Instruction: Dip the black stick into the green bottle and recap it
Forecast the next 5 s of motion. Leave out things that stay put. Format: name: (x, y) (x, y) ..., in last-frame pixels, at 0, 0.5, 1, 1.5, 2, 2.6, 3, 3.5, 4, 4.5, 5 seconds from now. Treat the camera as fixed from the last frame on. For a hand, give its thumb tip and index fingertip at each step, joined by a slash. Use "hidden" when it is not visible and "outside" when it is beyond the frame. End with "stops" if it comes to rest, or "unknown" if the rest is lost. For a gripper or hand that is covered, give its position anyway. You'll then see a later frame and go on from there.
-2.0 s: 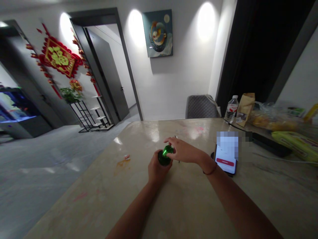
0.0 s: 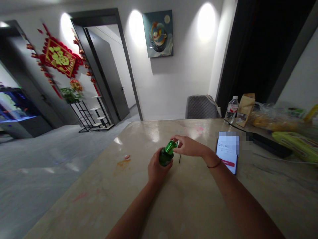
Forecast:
right hand: (173, 149)/(169, 140) (173, 149)/(170, 143) (175, 151)/(169, 145) (170, 144)/(174, 144) (174, 152)/(171, 145) (171, 148)/(168, 143) (171, 153)/(166, 146) (168, 150)/(165, 141) (175, 152)/(167, 143) (172, 152)/(166, 141) (175, 157)/(168, 144)

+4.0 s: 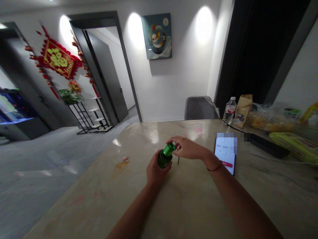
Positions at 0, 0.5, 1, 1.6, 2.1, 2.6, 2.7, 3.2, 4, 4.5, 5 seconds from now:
shiny green bottle cap: (169, 149) (169, 149) (172, 150) (171, 150) (171, 150) (174, 143) (178, 144) (186, 144) stops
right hand: (173, 153)/(166, 145) (171, 154)/(164, 143) (173, 158)/(166, 146) (171, 154)/(170, 144) (172, 153)/(170, 148) (177, 147)/(175, 142) (179, 147)/(179, 141) (187, 147)/(186, 142) (187, 145)/(190, 146) (187, 148)/(190, 144) (189, 141)/(194, 136)

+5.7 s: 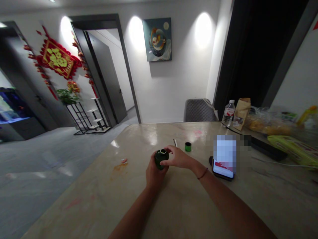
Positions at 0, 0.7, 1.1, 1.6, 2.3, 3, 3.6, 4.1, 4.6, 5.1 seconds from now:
dark green glass bottle: (161, 159) (165, 153) (167, 155) (168, 157) stops
thin black stick: (177, 151) (177, 151) (177, 151) (177, 151) (177, 151) (175, 153) (171, 153) (171, 154) (174, 150) (177, 137)
left hand: (166, 164)/(157, 152) (167, 163)/(158, 149) (156, 159)/(160, 151) (156, 156)/(161, 153) (159, 158)/(163, 154) (163, 162)/(163, 155) stops
right hand: (162, 165)/(162, 152) (164, 156)/(165, 143) (167, 157)/(166, 144) (167, 160)/(167, 147) (176, 149)/(173, 147) (176, 157)/(175, 160) (180, 161)/(179, 156) (178, 157)/(173, 154) (178, 155)/(174, 152) (181, 134)/(179, 134)

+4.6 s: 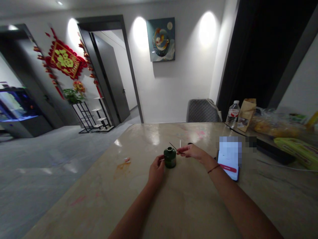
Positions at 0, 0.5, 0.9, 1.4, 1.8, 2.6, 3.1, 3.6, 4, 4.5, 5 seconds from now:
thin black stick: (177, 150) (180, 138) (185, 131) (174, 144) (174, 140) stops
short white stick: (180, 144) (180, 144) (180, 144) (180, 144) (180, 144) (181, 146) (179, 153) (184, 154) (182, 154) (173, 150) (170, 147)
right hand: (180, 155)/(176, 152) (184, 135)/(182, 134) (193, 126)/(189, 123) (176, 141)/(173, 138) (178, 152)/(176, 147) (180, 157)/(178, 156) (187, 158)/(184, 154) (186, 148)/(184, 148) (183, 151)/(182, 152) (178, 140)/(177, 143) (173, 143)/(170, 142)

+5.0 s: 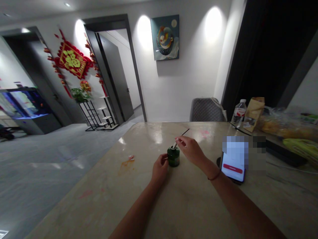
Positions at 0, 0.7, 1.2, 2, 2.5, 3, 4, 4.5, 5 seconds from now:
right hand: (177, 141)/(174, 140) (174, 146)/(172, 146) (174, 144)/(173, 145) (183, 133)/(180, 133) (181, 135)/(179, 133) (173, 147)/(172, 148) (174, 148)/(171, 148) (175, 154)/(177, 146) (173, 166)/(173, 154)

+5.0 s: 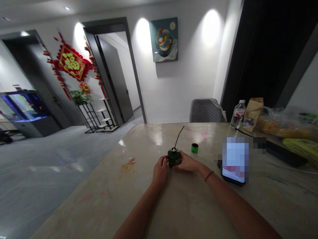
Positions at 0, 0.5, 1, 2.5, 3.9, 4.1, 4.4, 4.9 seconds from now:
dark green glass bottle: (174, 158) (174, 157) (173, 149) (171, 141) stops
thin black stick: (177, 139) (176, 138) (173, 131) (168, 126) stops
left hand: (166, 159)/(170, 157) (159, 156)/(164, 156) (159, 157)/(164, 157) (161, 158)/(167, 160) (162, 158)/(167, 162) stops
right hand: (174, 168)/(174, 155) (171, 165)/(174, 154) (172, 156)/(172, 147) (170, 148)/(174, 137) (170, 145)/(176, 138) stops

